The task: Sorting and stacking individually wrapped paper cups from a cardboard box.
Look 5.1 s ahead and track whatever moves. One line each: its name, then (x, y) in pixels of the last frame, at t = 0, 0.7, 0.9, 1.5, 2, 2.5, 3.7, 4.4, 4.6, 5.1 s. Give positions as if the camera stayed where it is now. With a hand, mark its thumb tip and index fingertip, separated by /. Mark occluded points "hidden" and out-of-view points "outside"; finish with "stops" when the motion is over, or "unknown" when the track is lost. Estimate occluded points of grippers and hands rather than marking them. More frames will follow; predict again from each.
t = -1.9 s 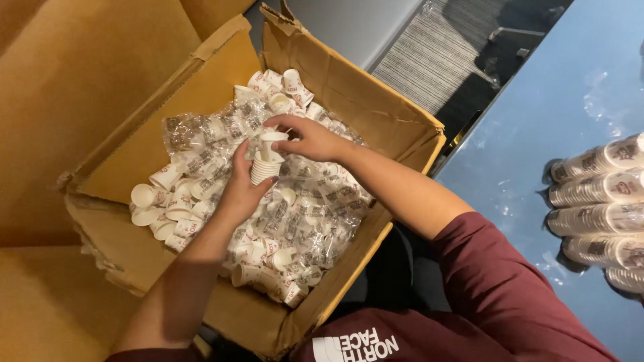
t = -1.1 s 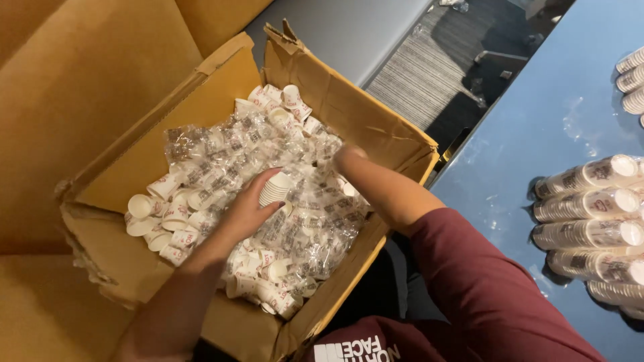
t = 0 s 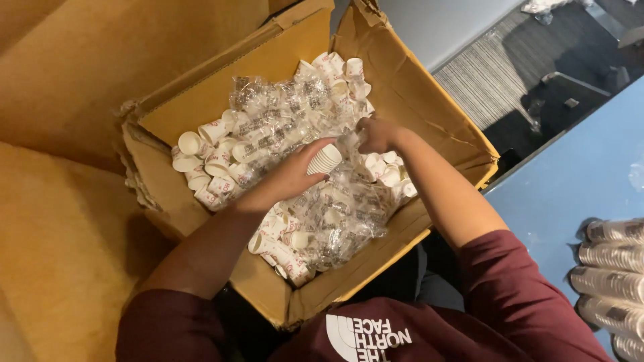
stack of white paper cups: (323, 161) (314, 153) (315, 148) (324, 170) (323, 163) (315, 144) (321, 159) (319, 163) (318, 165) (326, 167)
white paper cup with red print: hidden (345, 129) (326, 133) hidden hidden hidden hidden hidden hidden hidden
white paper cup with red print: hidden hidden hidden (358, 72) (361, 124) (332, 118) hidden hidden hidden hidden
left hand: (326, 177)/(332, 139) (319, 169)/(315, 120) (323, 165)/(303, 111) (324, 186)/(332, 150) (323, 181)/(332, 142) (319, 156)/(300, 109) (321, 172)/(326, 135) (319, 178)/(308, 130) (316, 179)/(312, 140) (326, 184)/(328, 144)
right hand: (362, 151)/(359, 128) (344, 122)/(342, 118) (321, 131)/(318, 131) (359, 95)/(353, 64) (368, 143)/(362, 121) (334, 133)/(326, 98) (365, 138)/(365, 137) (329, 156)/(323, 144) (332, 123)/(327, 130) (345, 171)/(342, 163)

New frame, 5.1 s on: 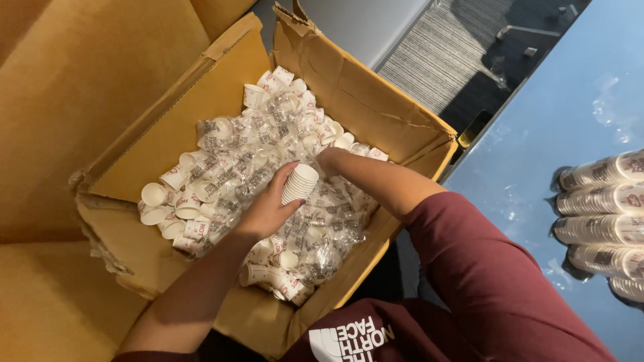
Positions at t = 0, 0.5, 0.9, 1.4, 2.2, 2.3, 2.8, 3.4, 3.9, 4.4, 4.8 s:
stack of white paper cups: (299, 184) (308, 188) (305, 187) (282, 172) (280, 174) (275, 167) (296, 177) (301, 177) (298, 176) (276, 158) (281, 159)
white paper cup with red print: hidden hidden hidden (307, 121) (286, 154) hidden hidden hidden hidden hidden hidden
left hand: (303, 201)/(295, 162) (307, 205)/(312, 167) (307, 205)/(310, 167) (290, 187)/(280, 152) (286, 185)/(278, 145) (282, 182)/(273, 144) (297, 192)/(298, 152) (302, 195)/(307, 154) (300, 193)/(304, 154) (283, 173)/(269, 136) (287, 177)/(275, 137)
right hand: (332, 178)/(328, 171) (344, 162)/(338, 155) (335, 155)/(334, 150) (312, 110)/(311, 106) (280, 157)/(278, 149) (288, 137)/(280, 137) (326, 154)/(308, 136) (328, 131)/(317, 125) (323, 144)/(310, 123) (298, 125)/(287, 112) (313, 112)/(294, 104)

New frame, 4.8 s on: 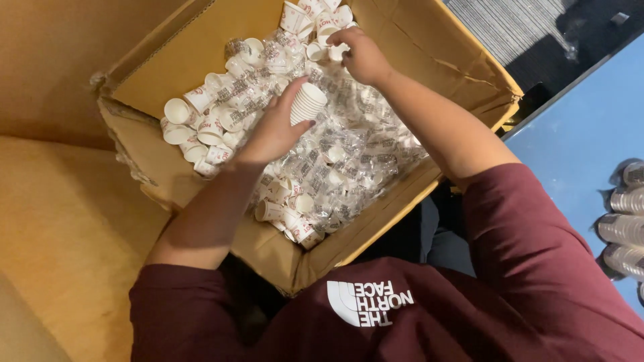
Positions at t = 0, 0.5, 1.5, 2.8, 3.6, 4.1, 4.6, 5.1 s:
stack of white paper cups: (306, 105) (311, 111) (307, 119) (312, 116) (310, 113) (322, 115) (318, 114) (317, 115)
white paper cup with red print: hidden (319, 37) (312, 97) hidden hidden hidden hidden hidden
left hand: (309, 126)/(303, 78) (314, 130)/(300, 75) (312, 133)/(294, 82) (312, 135)/(304, 89) (310, 133)/(298, 91) (316, 131)/(310, 92) (316, 134)/(309, 98) (316, 135)/(312, 99)
right hand: (346, 58)/(327, 44) (311, 52)/(314, 35) (314, 107)/(323, 108) (362, 112)/(351, 107) (364, 56)/(363, 28) (364, 99)/(352, 68) (361, 95)/(352, 89) (357, 79)/(346, 79)

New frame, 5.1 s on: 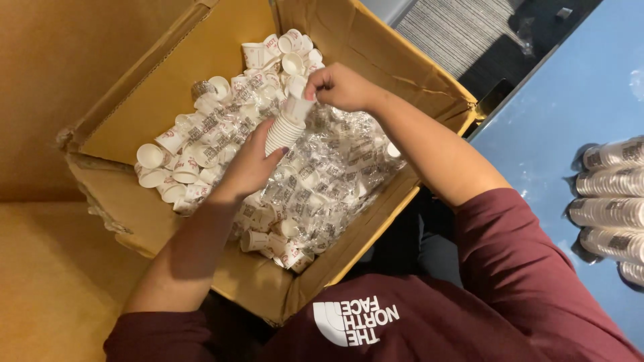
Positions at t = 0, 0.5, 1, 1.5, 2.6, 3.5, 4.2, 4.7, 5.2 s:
stack of white paper cups: (284, 135) (288, 141) (294, 143) (294, 148) (275, 149) (284, 135) (286, 133) (265, 117) (263, 108)
white paper cup with red print: hidden hidden hidden hidden hidden hidden (331, 74) (270, 83) hidden
left hand: (285, 154)/(277, 120) (292, 159)/(281, 118) (294, 165)/(288, 125) (295, 169)/(291, 130) (282, 161)/(269, 120) (282, 157)/(270, 121) (284, 153)/(274, 119) (270, 134)/(249, 100) (267, 132)/(242, 101)
right hand: (318, 97)/(308, 98) (303, 108)/(295, 91) (336, 142)/(331, 135) (333, 139)/(334, 126) (291, 131)/(272, 125) (336, 82)/(333, 71) (339, 93)/(334, 84) (285, 71)/(277, 59) (295, 76)/(286, 70)

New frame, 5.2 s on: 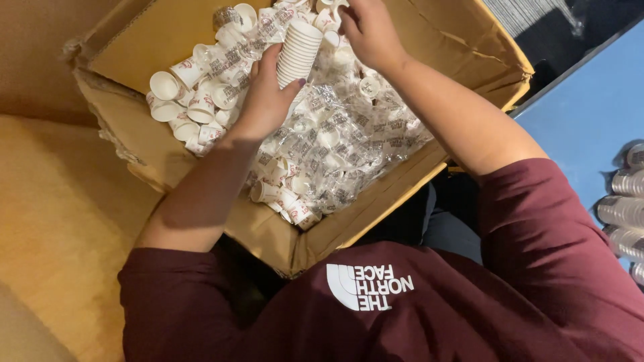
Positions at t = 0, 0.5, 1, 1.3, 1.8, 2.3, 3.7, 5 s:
stack of white paper cups: (298, 54) (301, 58) (303, 61) (305, 61) (307, 65) (304, 65) (315, 69) (309, 88)
white paper cup with red print: hidden hidden hidden hidden (354, 46) (328, 3) hidden hidden
left hand: (298, 82)/(276, 42) (300, 86)/(279, 49) (301, 87)/(282, 50) (302, 88)/(282, 50) (303, 91)/(284, 52) (299, 91)/(283, 54) (296, 92)/(289, 59) (269, 71)/(258, 41)
right hand: (338, 21)/(330, 13) (349, 59)/(334, 36) (342, 68)/(332, 46) (361, 58)/(349, 33) (361, 48)/(358, 34) (345, 5)/(350, 6) (311, 88)/(309, 17) (322, 114)/(289, 40)

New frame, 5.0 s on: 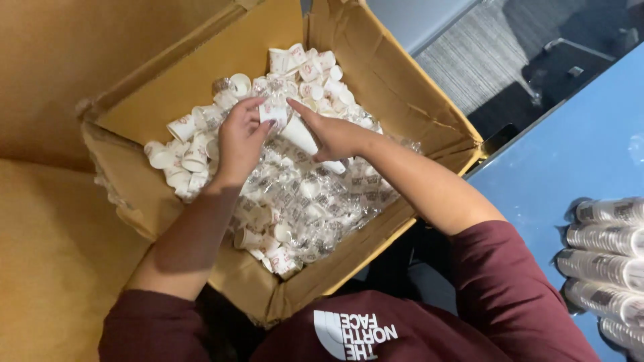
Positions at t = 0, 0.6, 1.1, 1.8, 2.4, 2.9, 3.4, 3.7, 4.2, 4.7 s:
stack of white paper cups: (305, 140) (303, 146) (305, 132) (304, 135) (290, 145) (307, 127) (302, 131) (299, 130) (311, 117) (328, 83)
white paper cup with red print: hidden hidden hidden (177, 139) (271, 135) hidden hidden hidden hidden hidden
white paper cup with red print: hidden hidden hidden hidden hidden hidden (205, 92) (270, 106) hidden hidden
left hand: (270, 125)/(262, 100) (236, 116)/(220, 99) (171, 143)/(163, 139) (177, 143)/(169, 130) (262, 133)/(267, 122) (175, 151)/(162, 139) (212, 104)/(203, 104) (265, 113)/(261, 113) (233, 108)/(207, 85) (222, 104)/(216, 97)
right hand: (315, 162)/(289, 100) (311, 165)/(280, 118) (311, 154)/(286, 96) (313, 156)/(284, 101) (309, 166)/(272, 119) (320, 152)/(293, 100) (316, 154)/(288, 102) (311, 153)/(287, 97) (320, 142)/(298, 78) (325, 98)/(341, 44)

